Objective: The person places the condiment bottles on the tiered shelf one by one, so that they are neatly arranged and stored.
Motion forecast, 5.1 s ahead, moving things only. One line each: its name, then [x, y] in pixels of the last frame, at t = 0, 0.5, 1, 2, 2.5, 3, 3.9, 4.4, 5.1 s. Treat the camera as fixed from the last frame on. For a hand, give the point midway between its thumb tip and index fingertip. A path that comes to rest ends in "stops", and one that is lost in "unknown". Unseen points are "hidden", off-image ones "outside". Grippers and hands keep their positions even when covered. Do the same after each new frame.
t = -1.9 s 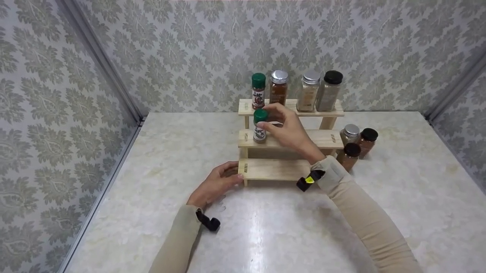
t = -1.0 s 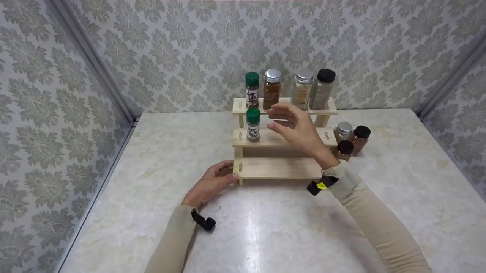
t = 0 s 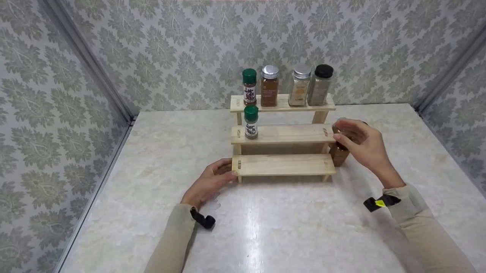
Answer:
black-capped jar of brown spice: [339, 154] [341, 151] [341, 150] [352, 138] [347, 130] [325, 124] [285, 122] [274, 121] [270, 120]
right hand: [331, 128] [338, 139] [337, 141] [350, 125] [345, 114] [324, 110] [281, 108] [270, 109] [266, 106]

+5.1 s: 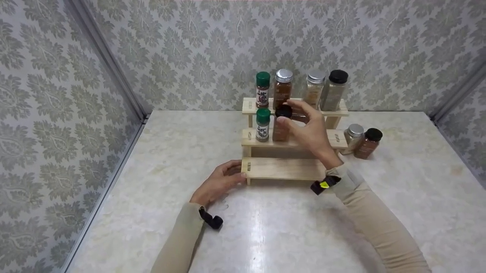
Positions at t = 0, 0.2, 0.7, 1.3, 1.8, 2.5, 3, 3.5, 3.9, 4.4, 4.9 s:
black-capped jar of red spice: [368, 143] [368, 143] [368, 143] [368, 143] [368, 143] [369, 144] [370, 143] [378, 137] [379, 131] [358, 126] [333, 121]
right hand: [279, 109] [284, 107] [312, 106] [352, 108] [367, 121] [367, 134] [367, 131] [375, 124] [377, 118] [357, 111] [331, 108]

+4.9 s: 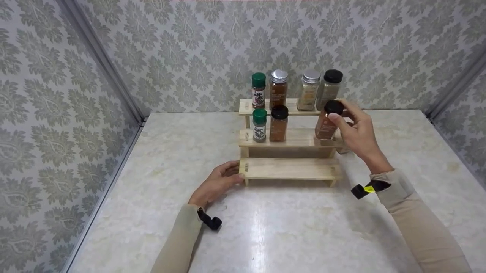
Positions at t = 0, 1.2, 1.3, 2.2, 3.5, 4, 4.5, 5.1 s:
black-capped jar of red spice: [329, 121] [306, 123] stops
silver-capped jar of beige spice: [351, 138] [351, 138] [351, 138] [351, 138] [350, 137] [356, 133] [368, 125] [355, 121]
right hand: [326, 107] [304, 110] [307, 110] [344, 106] [345, 127] [351, 122] [362, 112] [349, 106]

